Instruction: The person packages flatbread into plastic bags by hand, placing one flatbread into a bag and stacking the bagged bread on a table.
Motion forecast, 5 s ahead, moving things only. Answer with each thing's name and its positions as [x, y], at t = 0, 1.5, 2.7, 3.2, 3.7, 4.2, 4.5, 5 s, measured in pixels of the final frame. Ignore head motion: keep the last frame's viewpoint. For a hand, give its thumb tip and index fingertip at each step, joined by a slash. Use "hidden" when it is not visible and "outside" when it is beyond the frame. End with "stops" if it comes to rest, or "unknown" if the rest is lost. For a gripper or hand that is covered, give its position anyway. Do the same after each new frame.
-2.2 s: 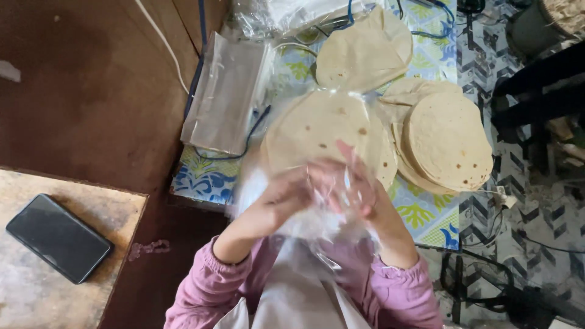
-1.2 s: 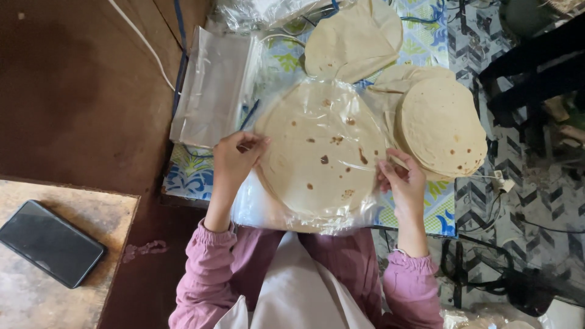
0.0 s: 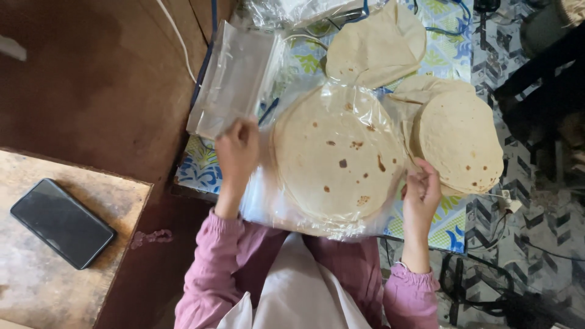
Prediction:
flatbread with one large brown spot: [460, 139] [467, 139] [352, 169] [339, 149] stops
left hand: [258, 121]/[254, 128] [242, 132]/[246, 127] [300, 116]/[299, 118] [298, 127]/[285, 102] [233, 116]/[220, 96] [234, 102]/[217, 91] [258, 102]/[246, 100] [270, 114]/[240, 92]
right hand: [411, 175]/[416, 162] [434, 154]/[443, 140] [434, 132]/[428, 118] [396, 151]/[401, 130] [397, 150]/[405, 133] [384, 140]/[391, 122] [293, 113]/[293, 104] [233, 84]/[256, 79]

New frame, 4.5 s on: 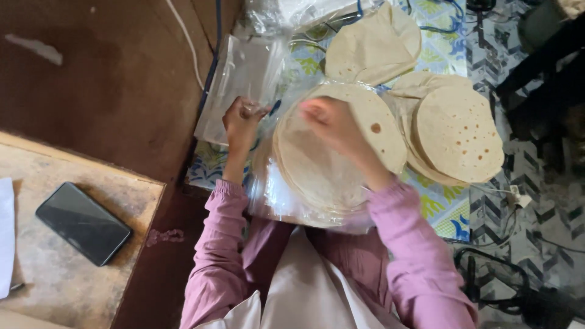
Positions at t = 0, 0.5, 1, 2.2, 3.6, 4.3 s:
clear plastic bag: [242, 89] [256, 85] [289, 109] [354, 160] [358, 157] [362, 153]
left hand: [268, 108]/[257, 107] [279, 118]/[251, 99] [247, 121]/[259, 112] [310, 98]/[306, 102] [310, 119]/[299, 114] [300, 105]/[287, 88]
right hand: [303, 116]/[303, 107] [244, 91]/[265, 87] [286, 45]/[293, 55] [417, 158]/[416, 163] [419, 135]/[416, 141] [414, 138]/[421, 126]

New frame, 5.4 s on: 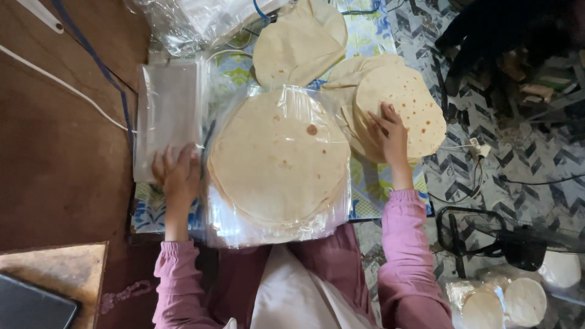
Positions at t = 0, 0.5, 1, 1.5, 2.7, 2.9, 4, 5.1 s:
flatbread with many brown speckles: [400, 110] [447, 109] [321, 104] [290, 141] [289, 155] [292, 155] [306, 29] [306, 29]
flatbread with a dark spot near its edge: hidden [389, 114] [389, 114] [389, 114] [389, 114] [389, 114] [399, 109] [401, 110]
left hand: [195, 157]/[191, 145] [148, 183]/[148, 179] [250, 185]/[222, 122] [234, 155]/[178, 121] [249, 198]/[202, 157] [249, 197]/[206, 157] [182, 172]/[171, 162] [166, 200]/[164, 198]
right hand: [374, 127]/[370, 113] [484, 125]/[471, 111] [409, 84]/[389, 58] [341, 139]/[341, 121] [333, 174]/[334, 144] [331, 175]/[331, 147] [363, 126]/[385, 98] [437, 110]/[449, 109]

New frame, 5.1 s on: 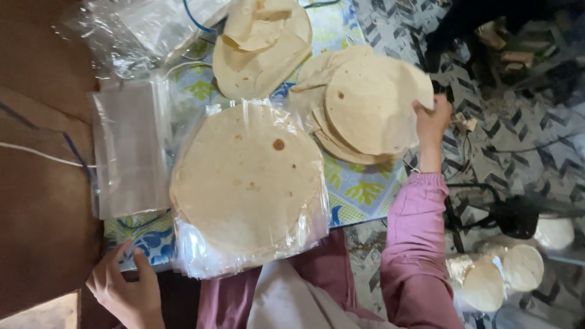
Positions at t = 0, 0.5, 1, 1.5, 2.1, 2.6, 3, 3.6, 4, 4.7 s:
flatbread with a dark spot near its edge: [378, 105] [383, 137] [379, 153] [376, 148] [380, 150] [384, 158] [374, 197] outside [245, 198] [239, 195]
left hand: [135, 254]/[132, 252] [162, 244]/[158, 238] [156, 240]/[151, 235] [151, 244]/[145, 241] [166, 241]/[159, 237] [155, 258]/[147, 252] [241, 287]/[202, 251] outside [189, 197]/[186, 189] [159, 199]/[144, 195]
right hand: [415, 101]/[426, 99] [429, 142]/[443, 136] [420, 169]/[433, 163] [427, 154]/[434, 145] [410, 157]/[414, 150] [406, 166]/[404, 146] [400, 205]/[391, 202] unknown

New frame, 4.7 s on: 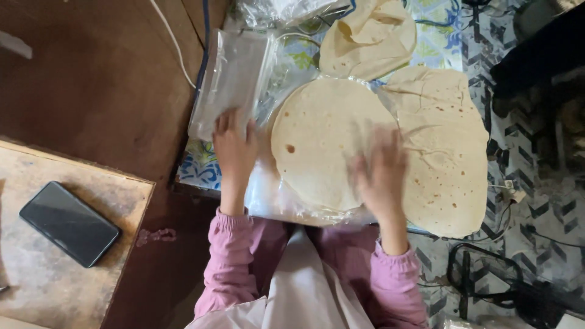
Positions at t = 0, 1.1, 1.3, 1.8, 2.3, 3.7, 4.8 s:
clear plastic bag: [232, 84] [260, 127] [293, 196] [315, 233] [330, 176] [325, 147] [326, 149]
left hand: [256, 123]/[246, 115] [256, 123]/[255, 129] [324, 195]/[317, 194] [295, 241]/[292, 228] [265, 166]/[269, 165] [286, 107]/[276, 108] [270, 117]/[268, 122]
right hand: [362, 155]/[385, 126] [328, 172]/[356, 130] [311, 217]/[320, 184] [376, 223]/[378, 209] [425, 177]/[419, 181] [390, 128]/[392, 123] [399, 143]/[400, 135]

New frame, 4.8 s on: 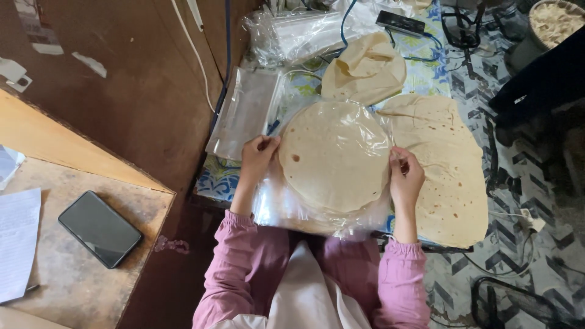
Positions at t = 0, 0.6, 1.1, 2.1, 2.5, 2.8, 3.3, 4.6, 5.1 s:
wrinkled flatbread: [446, 190] [446, 190] [446, 190] [446, 190] [449, 189] [448, 186] [444, 184] [437, 185] [403, 268]
left hand: [278, 139]/[277, 145] [282, 132]/[277, 136] [289, 142]/[281, 131] [241, 179]/[242, 179] [244, 177]/[244, 178] [242, 176]/[243, 177] [241, 176]/[242, 175] [239, 179]/[239, 178] [368, 298]/[385, 244]
right hand: [394, 156]/[393, 150] [394, 148]/[392, 142] [411, 147]/[411, 134] [473, 189]/[486, 180] [500, 191]/[502, 193] [497, 193]/[503, 194] [496, 195]/[501, 186] [404, 213]/[410, 208] [468, 296]/[455, 281]

